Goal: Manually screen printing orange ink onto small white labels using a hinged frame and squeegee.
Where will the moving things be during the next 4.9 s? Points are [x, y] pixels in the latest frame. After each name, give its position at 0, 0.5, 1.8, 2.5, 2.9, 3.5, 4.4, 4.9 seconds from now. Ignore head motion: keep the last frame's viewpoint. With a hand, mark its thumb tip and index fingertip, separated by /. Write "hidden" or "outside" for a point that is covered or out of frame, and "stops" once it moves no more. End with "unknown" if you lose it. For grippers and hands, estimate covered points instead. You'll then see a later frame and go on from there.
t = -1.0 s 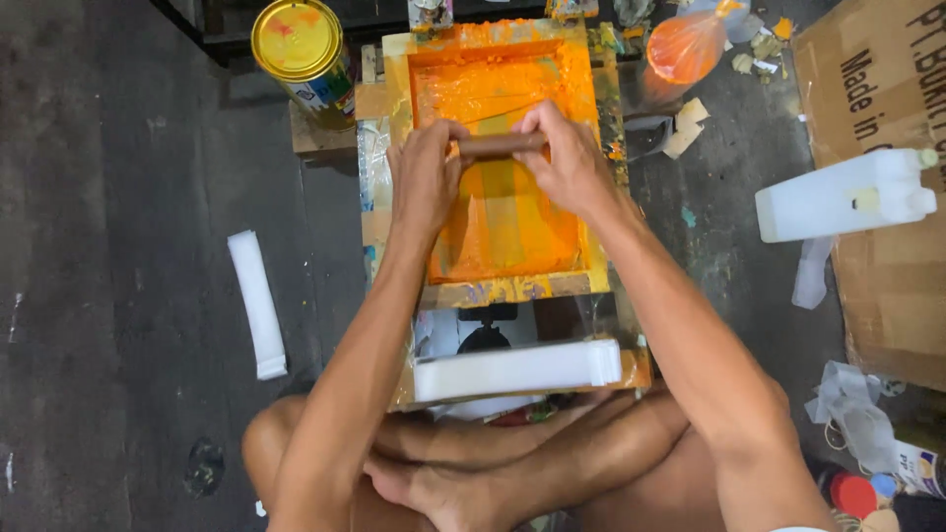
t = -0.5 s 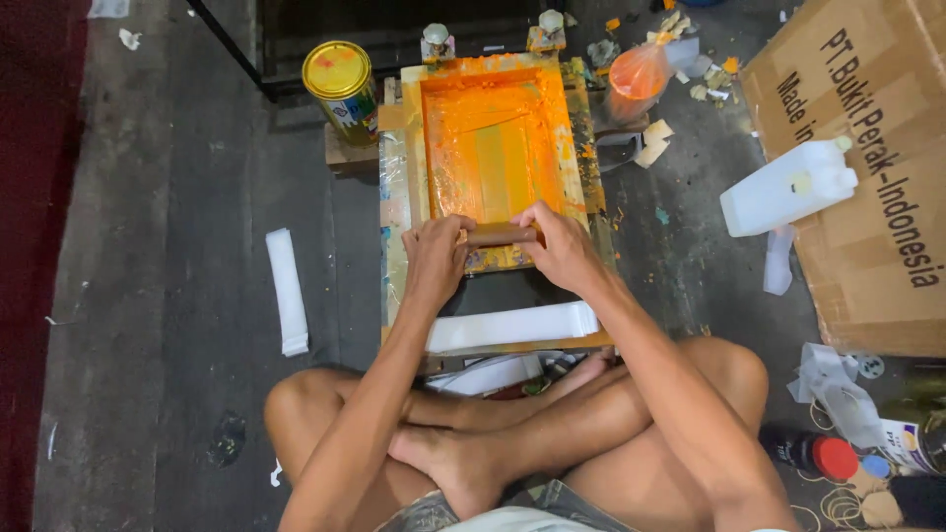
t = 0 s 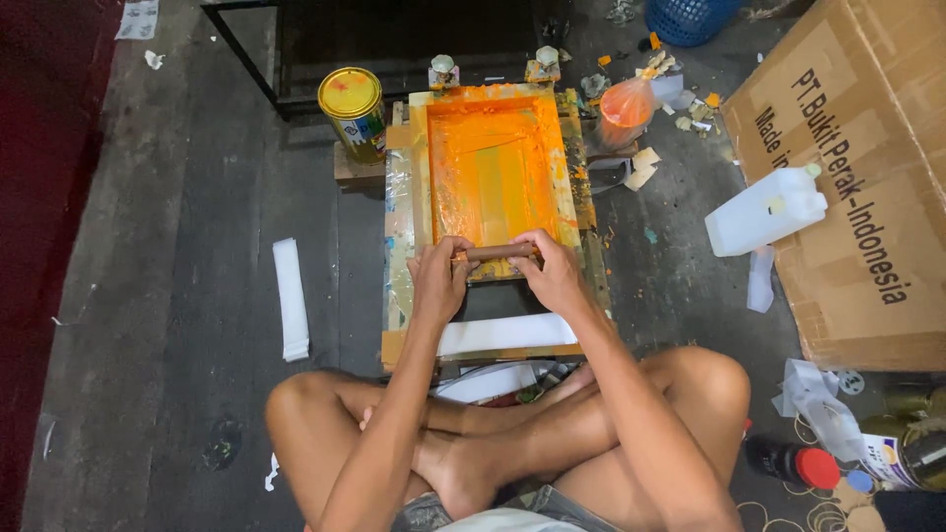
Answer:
wooden-handled squeegee: [497, 253] [496, 233] [495, 239] [499, 250] [499, 251] [496, 168] [496, 255] [496, 253]
left hand: [468, 264]/[470, 249] [463, 243]/[461, 221] [461, 245]/[468, 231] [480, 261]/[464, 247] [480, 263]/[465, 250] [467, 185]/[466, 163] [462, 264]/[470, 247] [465, 265]/[465, 243]
right hand: [512, 262]/[516, 243] [512, 247]/[513, 220] [511, 244]/[520, 229] [509, 260]/[516, 241] [512, 262]/[516, 240] [513, 182]/[515, 155] [515, 264]/[517, 243] [512, 263]/[516, 238]

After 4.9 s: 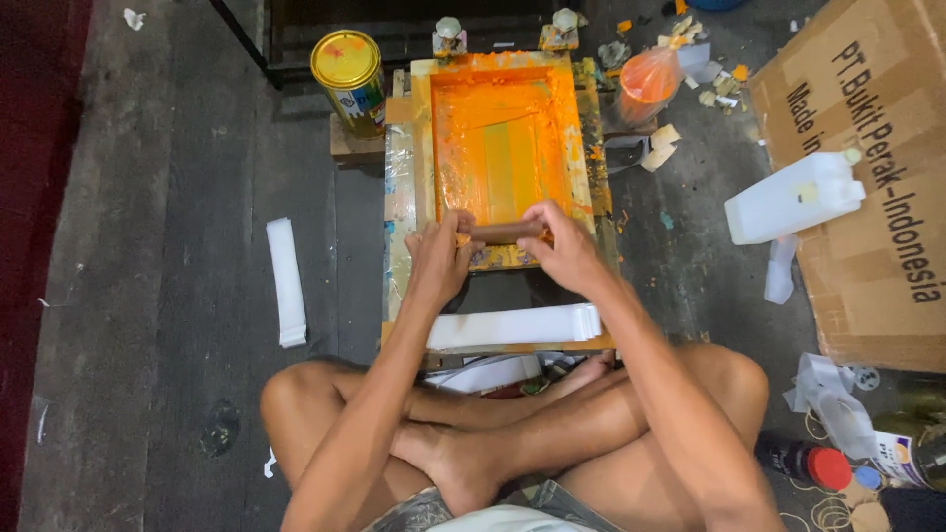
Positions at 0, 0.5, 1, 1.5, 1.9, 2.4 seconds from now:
wooden-handled squeegee: [504, 232] [497, 161] [502, 154] [506, 235] [502, 245] [586, 202]
left hand: [471, 245]/[472, 221] [463, 176]/[469, 147] [475, 165]/[473, 146] [469, 249]/[474, 226] [473, 257]/[474, 241] [470, 279]/[435, 210]
right hand: [521, 242]/[525, 216] [520, 173]/[519, 142] [517, 156]/[524, 142] [523, 242]/[527, 226] [517, 256]/[513, 233] [578, 211]/[596, 213]

